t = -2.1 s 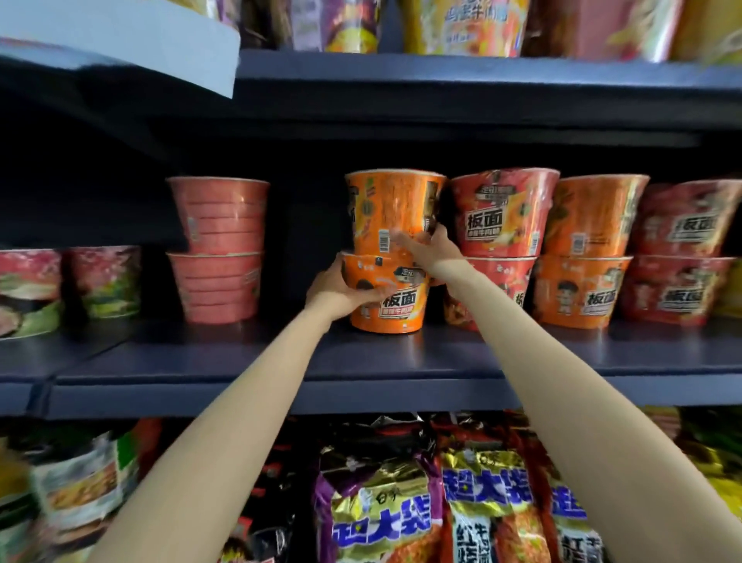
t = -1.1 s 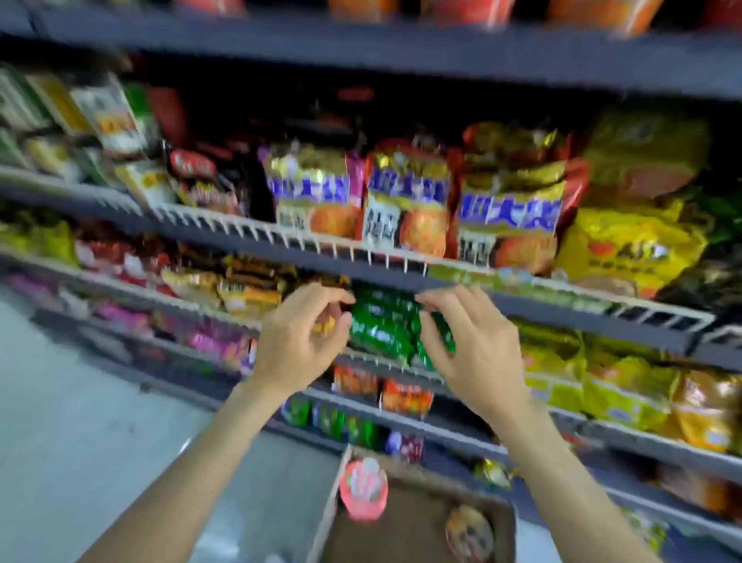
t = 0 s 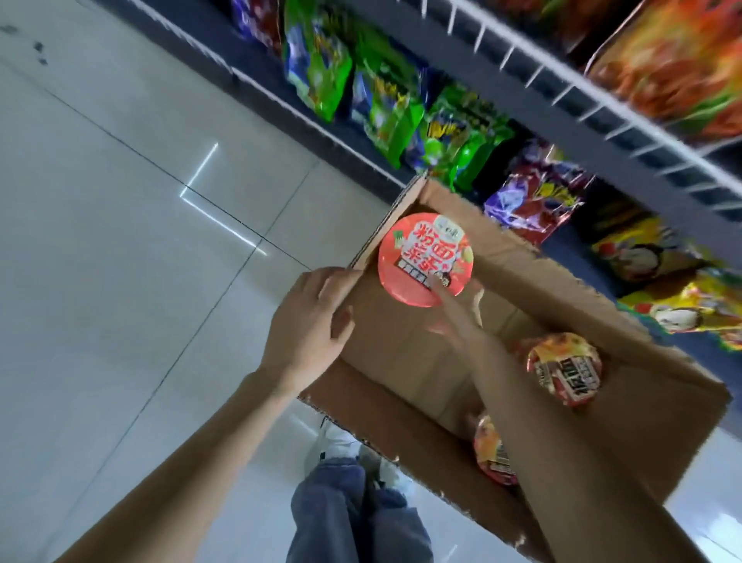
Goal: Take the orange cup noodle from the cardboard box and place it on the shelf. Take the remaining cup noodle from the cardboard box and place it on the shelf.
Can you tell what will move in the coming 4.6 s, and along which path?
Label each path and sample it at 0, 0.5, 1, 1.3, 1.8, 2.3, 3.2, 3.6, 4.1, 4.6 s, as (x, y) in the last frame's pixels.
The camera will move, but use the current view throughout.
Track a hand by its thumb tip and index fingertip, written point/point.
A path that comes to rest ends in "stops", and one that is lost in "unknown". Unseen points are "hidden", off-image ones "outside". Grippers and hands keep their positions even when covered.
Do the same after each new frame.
pink cup noodle: (425, 259) (482, 309) (504, 345) (550, 385) hidden hidden hidden hidden hidden hidden
pink cup noodle: hidden (414, 265) (418, 283) (436, 351) hidden hidden hidden hidden hidden hidden
left hand: (345, 305)/(353, 272) (397, 298)/(368, 295) (408, 296)/(396, 284) (440, 350)/(415, 330) unknown
right hand: (424, 275)/(458, 278) (481, 326)/(486, 312) (505, 364)/(506, 361) (557, 425)/(535, 376) unknown

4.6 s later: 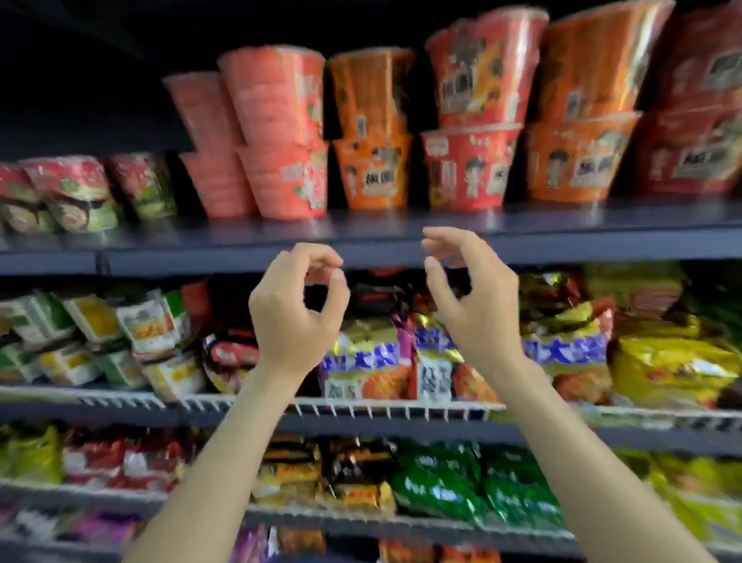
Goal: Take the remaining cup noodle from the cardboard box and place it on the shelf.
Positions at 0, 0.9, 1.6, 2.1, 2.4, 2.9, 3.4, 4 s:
left hand: (331, 264)/(336, 261) outside outside outside outside outside outside outside
right hand: (432, 254)/(428, 226) outside outside outside outside outside outside outside/(711, 556)

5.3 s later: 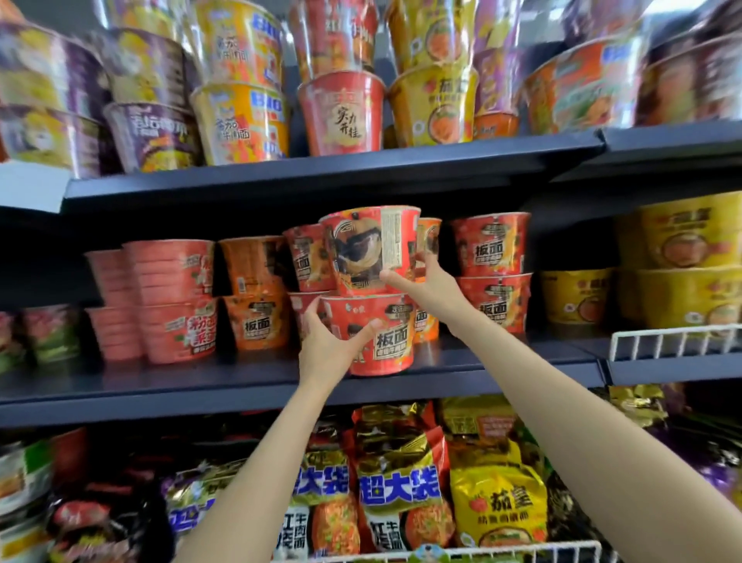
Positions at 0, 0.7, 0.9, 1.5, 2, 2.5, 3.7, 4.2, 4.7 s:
red cup noodle: (371, 250) (379, 250) (379, 250) (379, 250) (379, 250) (379, 250) (379, 250) (422, 236) (514, 237)
red cup noodle: (371, 333) (380, 331) (380, 331) (380, 331) (380, 331) (380, 331) (380, 331) (426, 327) (521, 316)
stack of red cup noodles: (493, 275) (493, 275) (493, 275) (477, 277) (472, 278) (468, 279) (467, 268) stops
left hand: (385, 319)/(322, 290) (487, 277)/(488, 252) (489, 284)/(478, 261) (492, 285)/(474, 271) (492, 284)/(465, 235) (493, 283)/(467, 236) (404, 288)/(370, 257) (448, 301)/(380, 266) (537, 294)/(475, 269)
right hand: (380, 268)/(414, 247) (534, 272)/(523, 265) (531, 269)/(521, 250) (505, 278)/(509, 264) (500, 276)/(511, 232) (505, 278)/(514, 231) (457, 292)/(445, 248) (461, 298)/(454, 254) (555, 279)/(549, 248)

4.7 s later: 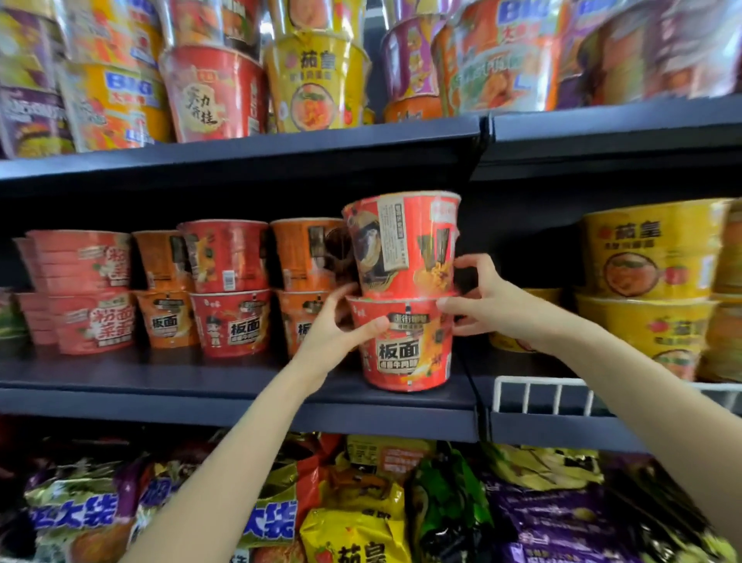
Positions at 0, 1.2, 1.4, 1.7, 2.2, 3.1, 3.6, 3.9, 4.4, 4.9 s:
orange cup noodle: (310, 253) (310, 253) (310, 253) (310, 253) (310, 253) (310, 253) (310, 253) (298, 252) (274, 252) (277, 251)
orange cup noodle: (303, 319) (303, 319) (303, 319) (303, 319) (303, 319) (303, 319) (303, 319) (269, 320) (258, 336) (277, 337)
left hand: (399, 319)/(360, 280) (363, 242)/(383, 237) (347, 248)/(344, 228) (378, 267)/(363, 230) (388, 270)/(353, 232) (379, 275)/(357, 245) (271, 318)/(261, 283) (300, 304)/(279, 271) (270, 320)/(253, 274) (250, 245)/(266, 240)
right hand: (433, 301)/(446, 261) (432, 236)/(440, 227) (465, 220)/(454, 227) (428, 242)/(437, 228) (421, 257)/(456, 224) (405, 297)/(463, 231) (283, 325)/(310, 278) (273, 307)/(339, 258) (297, 336)/(333, 280) (269, 284)/(295, 236)

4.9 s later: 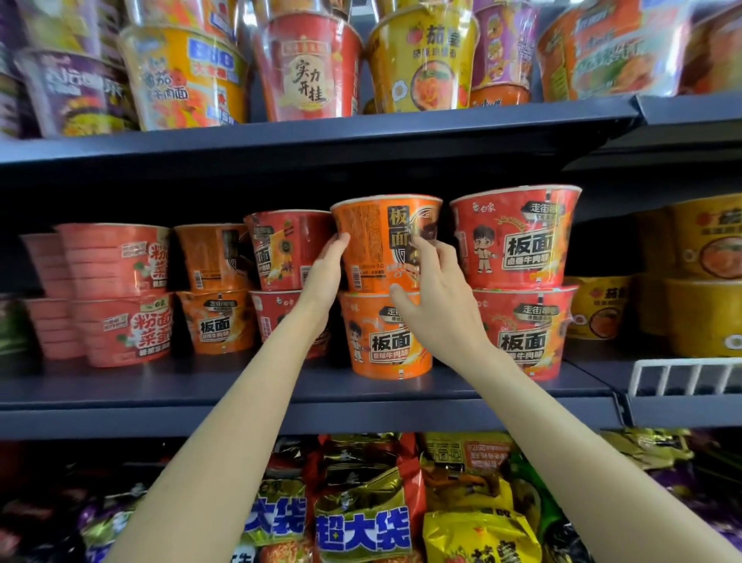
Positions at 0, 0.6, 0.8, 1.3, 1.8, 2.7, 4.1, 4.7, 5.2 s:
red cup noodle: (278, 320) (278, 320) (278, 320) (278, 320) (278, 320) (293, 325) (277, 334) (264, 337) (264, 337)
left hand: (349, 237)/(351, 233) (354, 264)/(333, 230) (368, 276)/(338, 230) (367, 278)/(337, 233) (376, 291)/(346, 270) (270, 308)/(239, 275) (259, 313)/(236, 283) (233, 263)/(243, 248) (249, 281)/(234, 251)
right hand: (389, 278)/(413, 225) (387, 270)/(424, 228) (381, 281)/(426, 228) (399, 305)/(426, 237) (388, 337)/(420, 272) (282, 331)/(321, 275) (292, 351)/(326, 296) (261, 279)/(298, 236) (285, 287)/(308, 236)

